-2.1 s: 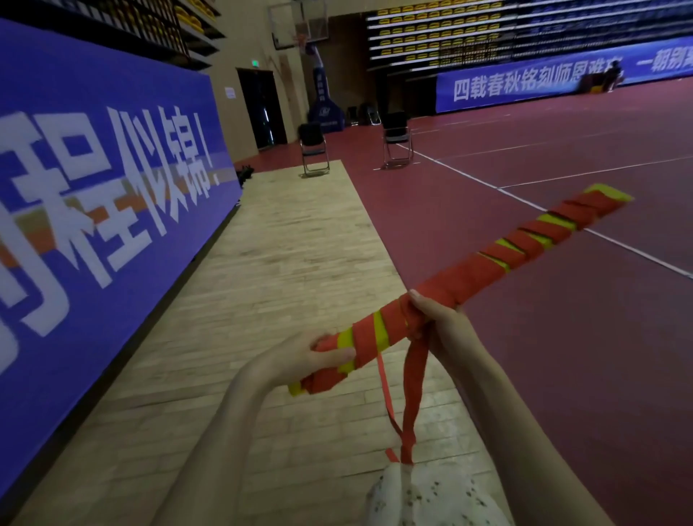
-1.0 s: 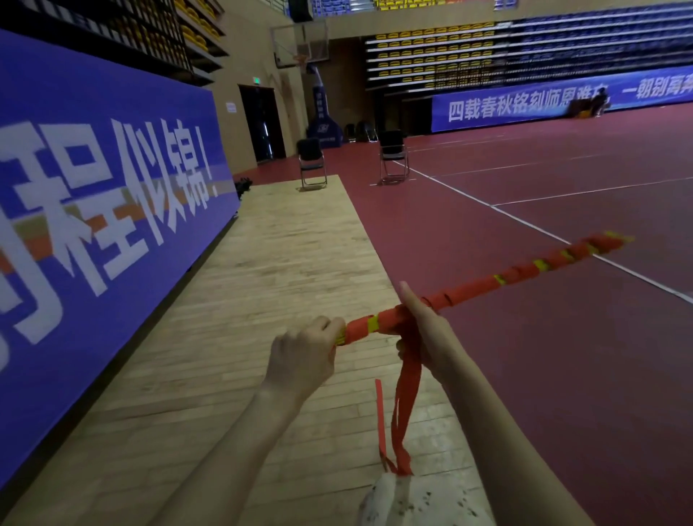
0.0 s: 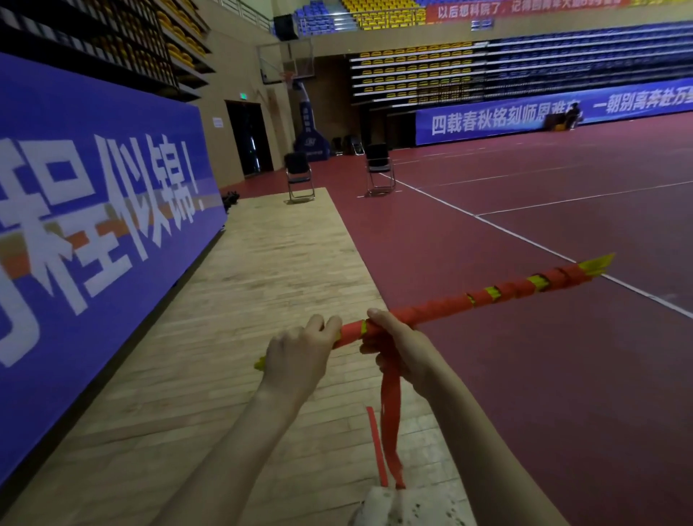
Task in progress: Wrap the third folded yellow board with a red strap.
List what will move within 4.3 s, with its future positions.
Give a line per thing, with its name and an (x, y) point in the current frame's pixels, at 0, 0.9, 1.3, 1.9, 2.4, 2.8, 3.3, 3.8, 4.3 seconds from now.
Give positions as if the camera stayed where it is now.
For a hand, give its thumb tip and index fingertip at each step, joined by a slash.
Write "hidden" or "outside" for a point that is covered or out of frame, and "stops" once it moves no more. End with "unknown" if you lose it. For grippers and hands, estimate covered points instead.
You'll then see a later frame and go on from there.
folded yellow board wrapped in red: (439, 309) (402, 299) (427, 267) (445, 284) (447, 289) (446, 294) (412, 289) (405, 298) (412, 330)
red strap: (391, 396) (391, 390) (395, 392) (398, 393) (392, 396) (389, 395) (371, 401) (391, 407) (377, 415)
left hand: (324, 351)/(328, 333) (325, 332)/(323, 310) (354, 347)/(347, 347) (349, 366)/(343, 347) (335, 342)/(326, 321) (337, 341)/(329, 322) (357, 339)/(336, 306) (344, 369)/(343, 360) (316, 325)/(323, 330)
right hand: (367, 310)/(361, 331) (368, 300)/(364, 324) (370, 296)/(382, 322) (373, 305)/(396, 320) (374, 296)/(368, 319) (364, 309)/(360, 328) (361, 318)/(363, 338) (355, 328)/(357, 349) (357, 323)/(349, 349)

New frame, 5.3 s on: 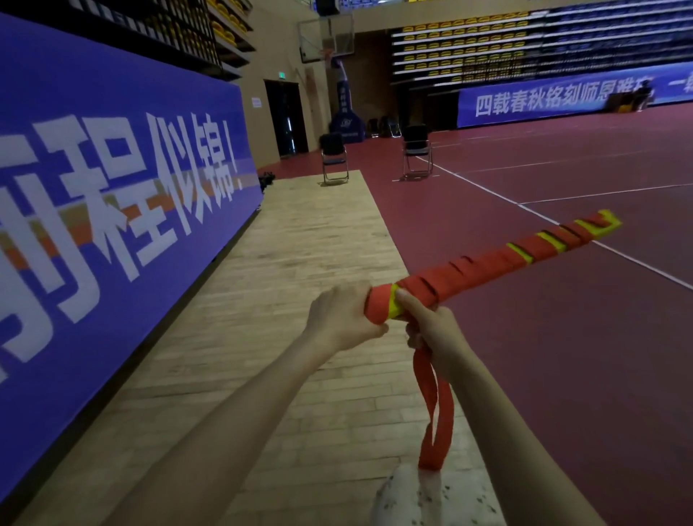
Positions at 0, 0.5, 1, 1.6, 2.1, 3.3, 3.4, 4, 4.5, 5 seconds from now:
folded yellow board wrapped in red: (471, 272) (489, 288) (456, 266) (473, 291) (458, 277) (475, 278) (474, 266) (493, 268) (470, 252) (480, 278)
red strap: (431, 388) (417, 388) (429, 395) (413, 398) (427, 403) (409, 395) (416, 398) (422, 392) (433, 382) (397, 366)
left hand: (387, 322)/(377, 297) (369, 299)/(367, 288) (391, 313)/(368, 293) (381, 334)/(374, 314) (383, 352)/(373, 318) (380, 327)/(367, 325) (379, 317)/(373, 315) (379, 302)/(382, 280) (361, 289)/(363, 268) (363, 280)/(373, 267)
right hand: (396, 292)/(398, 314) (384, 285)/(394, 301) (394, 286)/(403, 317) (389, 293)/(393, 315) (393, 298)/(404, 330) (386, 293)/(392, 317) (384, 298)/(387, 321) (406, 304)/(398, 311) (407, 304)/(400, 307) (386, 272)/(382, 295)

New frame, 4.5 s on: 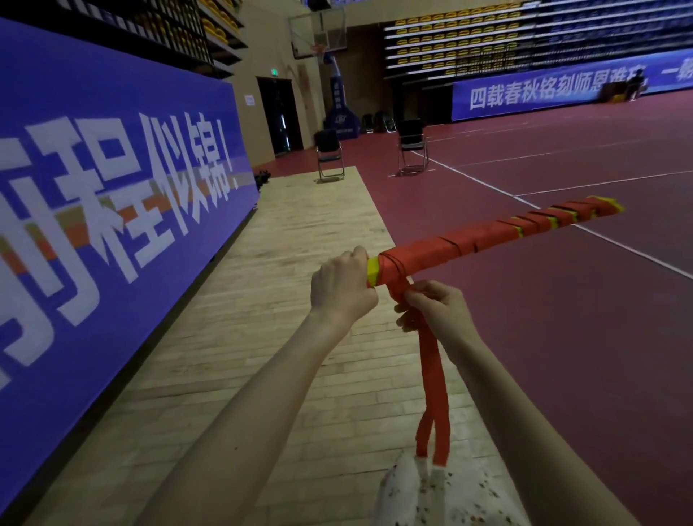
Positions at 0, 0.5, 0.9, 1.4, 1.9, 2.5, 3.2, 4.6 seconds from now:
folded yellow board wrapped in red: (466, 241) (476, 266) (498, 280) (508, 269) (484, 266) (484, 240) (487, 245) (435, 193)
red strap: (432, 369) (397, 353) (393, 367) (412, 382) (406, 352) (434, 366) (415, 375) (427, 345)
left hand: (360, 280)/(362, 259) (362, 271)/(372, 258) (380, 299)/(388, 244) (381, 319)/(378, 312) (367, 296)/(376, 277) (396, 321)/(393, 312) (391, 338)/(397, 321) (391, 313)/(385, 290)
right hand: (405, 294)/(399, 297) (384, 262)/(381, 286) (386, 282)/(387, 298) (391, 311)/(389, 316) (393, 275)/(397, 295) (390, 298)/(391, 305) (385, 311)/(385, 309) (401, 307)/(403, 318)

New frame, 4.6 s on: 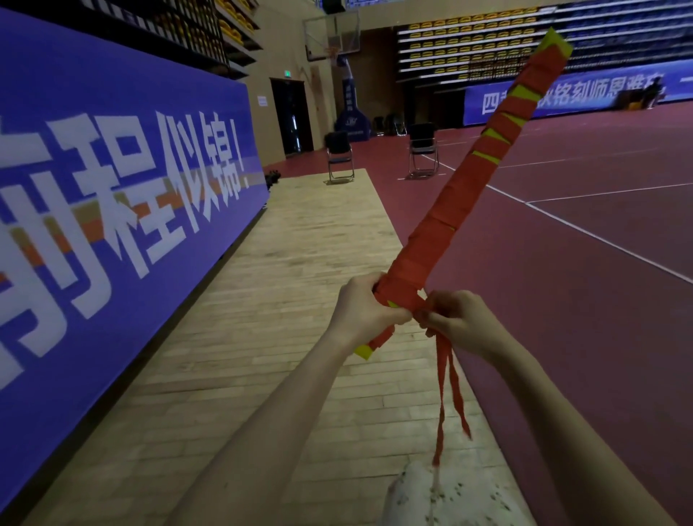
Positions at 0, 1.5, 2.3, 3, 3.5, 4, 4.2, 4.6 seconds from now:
folded yellow board wrapped in red: (458, 197) (464, 213) (450, 224) (481, 227) (460, 246) (467, 244) (457, 253) (454, 271)
red strap: (444, 352) (396, 369) (408, 365) (417, 374) (413, 350) (404, 338) (392, 342) (390, 356)
left hand: (408, 318)/(403, 295) (354, 255)/(360, 221) (383, 289)/(373, 274) (380, 319)/(388, 308) (334, 294)/(336, 276) (331, 271)/(340, 252) (331, 267)/(341, 258) (332, 251)/(337, 245)
right hand: (418, 312)/(420, 324) (357, 243)/(371, 276) (396, 257)/(405, 296) (369, 291)/(384, 313) (373, 296)/(378, 289) (375, 293)/(373, 283) (368, 287)/(353, 289) (370, 273)/(359, 285)

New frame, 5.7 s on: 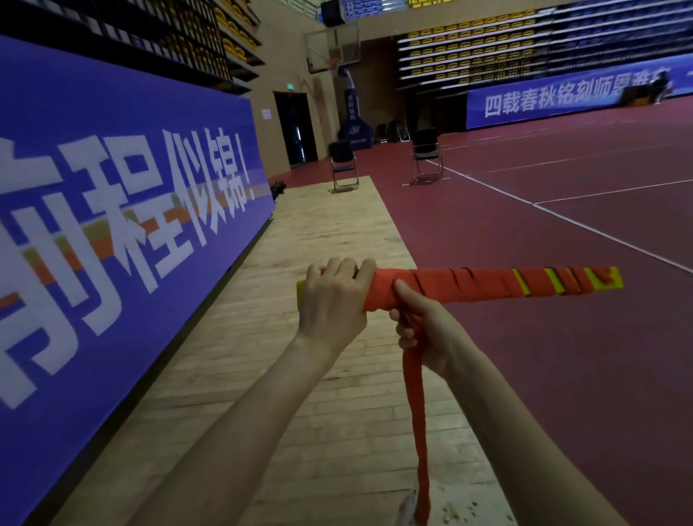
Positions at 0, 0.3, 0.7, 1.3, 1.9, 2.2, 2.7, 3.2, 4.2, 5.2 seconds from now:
folded yellow board wrapped in red: (457, 285) (481, 267) (483, 284) (478, 269) (481, 281) (455, 282) (463, 292) (494, 282) (471, 252) (476, 328)
red strap: (414, 380) (418, 385) (420, 388) (440, 390) (449, 384) (443, 380) (438, 399) (424, 398) (456, 372) (406, 331)
left hand: (351, 296)/(362, 267) (384, 321)/(379, 305) (370, 300)/(388, 282) (401, 325)/(396, 300) (424, 347)/(415, 327) (406, 315)/(391, 294) (405, 304)/(383, 306) (422, 347)/(398, 317) (415, 328)/(419, 319) (362, 341)/(383, 312)
right hand: (391, 279)/(385, 301) (383, 302)/(380, 319) (396, 281)/(380, 304) (403, 298)/(407, 323) (407, 290)/(409, 313) (403, 302)/(414, 326) (405, 305)/(392, 332) (398, 313)/(405, 333) (403, 308)/(414, 325) (394, 330)/(399, 311)

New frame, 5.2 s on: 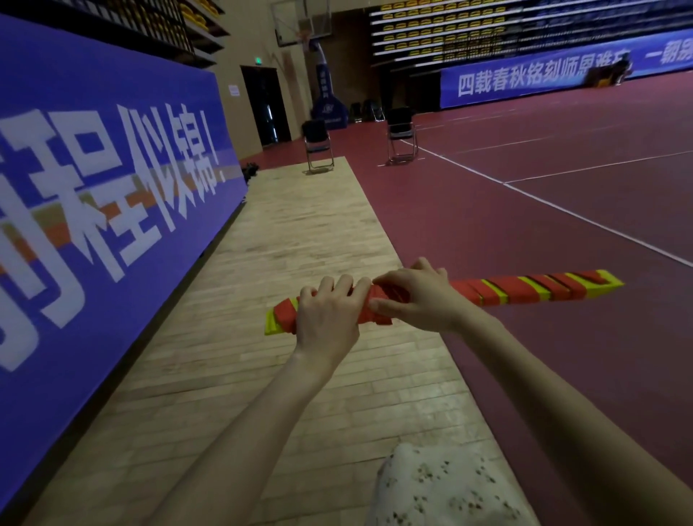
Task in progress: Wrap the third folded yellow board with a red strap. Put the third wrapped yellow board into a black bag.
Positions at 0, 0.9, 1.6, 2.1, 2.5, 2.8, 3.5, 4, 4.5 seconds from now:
folded yellow board wrapped in red: (446, 297) (348, 268) (117, 310) (79, 360) outside outside outside outside (85, 518)
red strap: (379, 304) (326, 240) (133, 290) (88, 349) outside outside outside outside (88, 514)
left hand: (336, 316)/(356, 287) (332, 283)/(299, 215) (99, 358)/(88, 314) (39, 429)/(6, 403) outside outside outside outside outside
right hand: (367, 303)/(372, 285) (312, 263)/(316, 238) (114, 273)/(115, 268) (72, 329)/(74, 331) outside outside outside (63, 519)/(77, 514) (80, 505)/(94, 501)

